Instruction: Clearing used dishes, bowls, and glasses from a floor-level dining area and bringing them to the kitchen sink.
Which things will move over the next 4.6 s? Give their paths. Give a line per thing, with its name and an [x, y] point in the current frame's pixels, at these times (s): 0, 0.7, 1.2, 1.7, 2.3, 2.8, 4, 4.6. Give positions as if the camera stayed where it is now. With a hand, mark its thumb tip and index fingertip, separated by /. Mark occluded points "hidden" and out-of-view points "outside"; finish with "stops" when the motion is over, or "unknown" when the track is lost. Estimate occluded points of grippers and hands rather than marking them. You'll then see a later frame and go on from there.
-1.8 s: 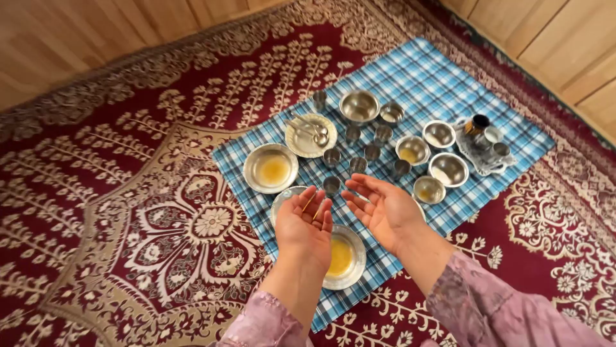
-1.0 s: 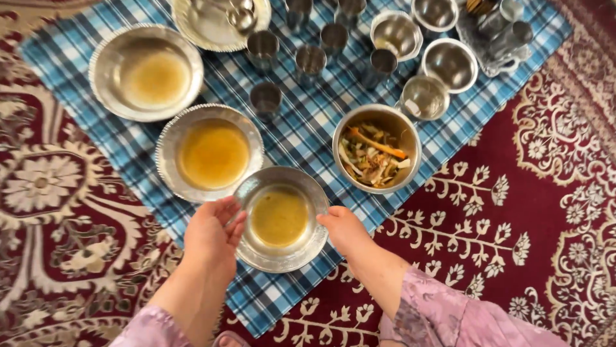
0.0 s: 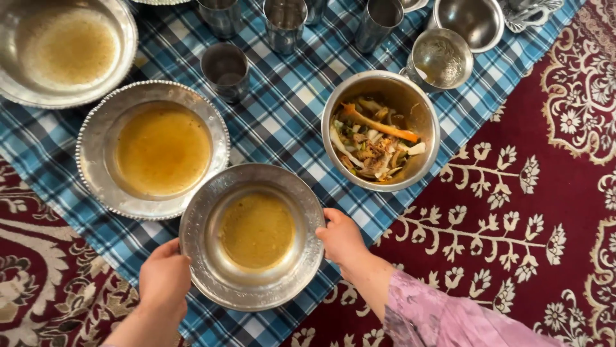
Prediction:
steel dish with wide embossed rim: [253, 236] [251, 267] [371, 210] [407, 190] [423, 178] [428, 173] hidden hidden
left hand: [187, 258]/[189, 239] [129, 303]/[136, 281] [277, 213]/[274, 206] [326, 161]/[324, 169] [333, 144]/[346, 164] [325, 169]/[340, 174] unknown
right hand: [316, 231]/[312, 214] [334, 255]/[328, 231] [451, 200]/[439, 183] [476, 187]/[461, 186] [484, 179]/[479, 182] [508, 145]/[506, 145] unknown

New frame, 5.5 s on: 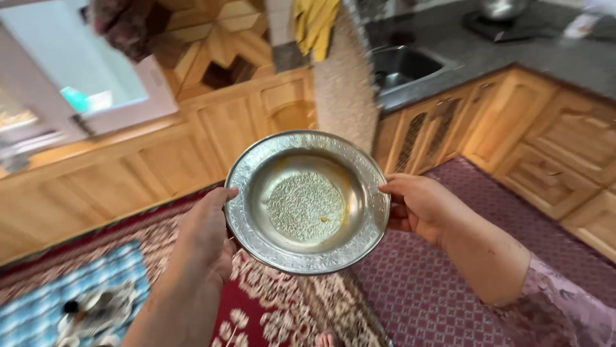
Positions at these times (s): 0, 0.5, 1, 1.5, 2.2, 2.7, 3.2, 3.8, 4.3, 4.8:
steel dish with wide embossed rim: [307, 202] [395, 116] [442, 95] [445, 64] [436, 33] [453, 31] [446, 34] [440, 39] [443, 32] [443, 32]
left hand: [232, 188]/[241, 188] [341, 80]/[350, 87] [399, 59]/[406, 69] [416, 44]/[419, 49] [415, 21]/[416, 28] [438, 22]/[438, 29] [429, 26]/[433, 31] [425, 35]/[426, 39] [419, 41]/[416, 47] [409, 39]/[411, 43]
right hand: [383, 183]/[372, 188] [462, 121]/[455, 122] [496, 98]/[488, 106] [472, 61]/[468, 67] [459, 31]/[453, 34] [474, 27]/[470, 30] [462, 29]/[458, 33] [457, 34]/[452, 37] [455, 20]/[455, 18] [425, 32]/[421, 32]

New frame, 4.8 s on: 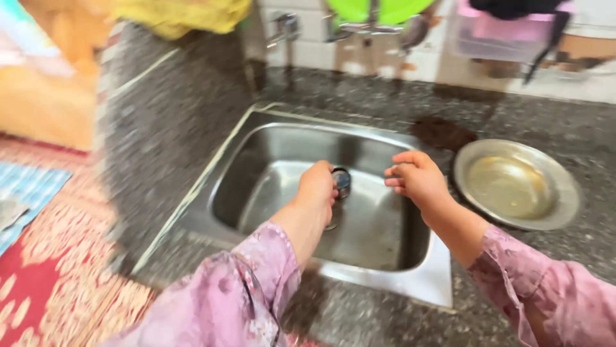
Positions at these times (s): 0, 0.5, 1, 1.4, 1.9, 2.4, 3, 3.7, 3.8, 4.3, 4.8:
left hand: [330, 165]/[334, 174] [36, 323]/[62, 341] outside outside outside outside outside outside outside outside outside
right hand: [398, 168]/[395, 161] [111, 304]/[110, 302] outside outside outside outside outside outside outside outside outside

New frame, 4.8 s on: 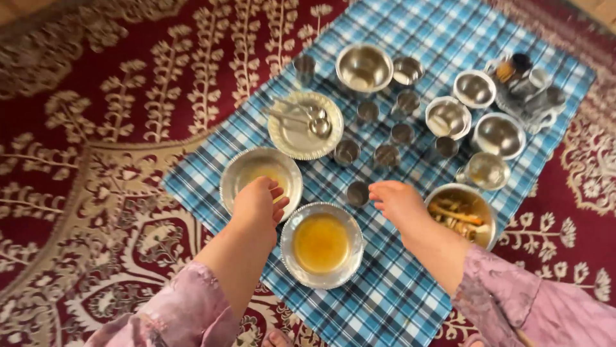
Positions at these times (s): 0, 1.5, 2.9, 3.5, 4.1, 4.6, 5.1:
shallow steel plate with beaded rim: [321, 245] [326, 257] [487, 263] [487, 256] outside hidden hidden
left hand: [271, 183]/[276, 182] [284, 270]/[279, 260] [430, 243]/[427, 246] [435, 240]/[430, 235] [558, 203]/[540, 190] unknown
right hand: [377, 188]/[370, 189] [368, 254]/[365, 247] [538, 266]/[529, 265] [540, 261]/[526, 254] outside unknown

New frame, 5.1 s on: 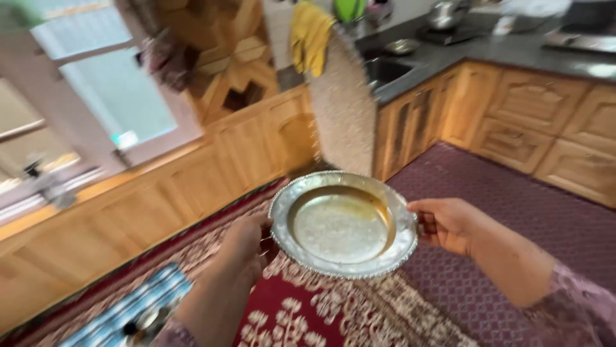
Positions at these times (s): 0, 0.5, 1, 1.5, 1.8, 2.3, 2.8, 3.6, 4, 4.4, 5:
shallow steel plate with beaded rim: [343, 224] [449, 110] [448, 56] [447, 39] [440, 31] [411, 34] [403, 38] [405, 44] [404, 45] [405, 44] [409, 36]
left hand: [269, 215]/[278, 216] [384, 104]/[390, 106] [402, 50]/[406, 53] [413, 34]/[415, 36] [413, 29]/[416, 28] [391, 34]/[389, 34] [391, 35]/[388, 38] [397, 44]/[393, 47] [396, 45]/[393, 47] [397, 46]/[394, 48] [393, 39]/[388, 45]
right hand: [412, 206]/[409, 214] [518, 98]/[511, 103] [502, 49]/[491, 52] [484, 35]/[477, 39] [471, 30]/[464, 33] [429, 33]/[425, 36] [414, 41]/[409, 43] [412, 46]/[409, 47] [411, 47]/[408, 47] [413, 45]/[411, 46] [393, 40]/[392, 42]

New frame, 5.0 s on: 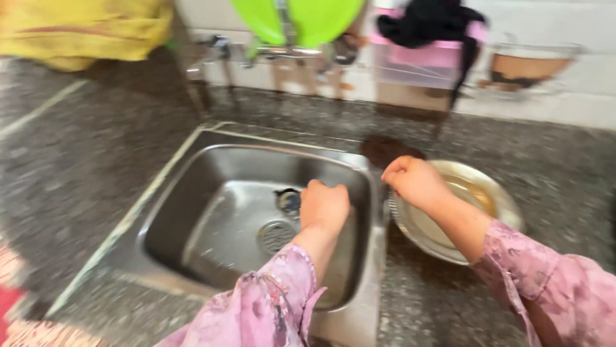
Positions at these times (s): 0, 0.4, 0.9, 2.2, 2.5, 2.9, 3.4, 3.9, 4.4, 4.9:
left hand: [336, 188]/[321, 187] [163, 219]/[160, 219] outside unknown
right hand: [386, 178]/[389, 179] [221, 204]/[224, 211] outside unknown

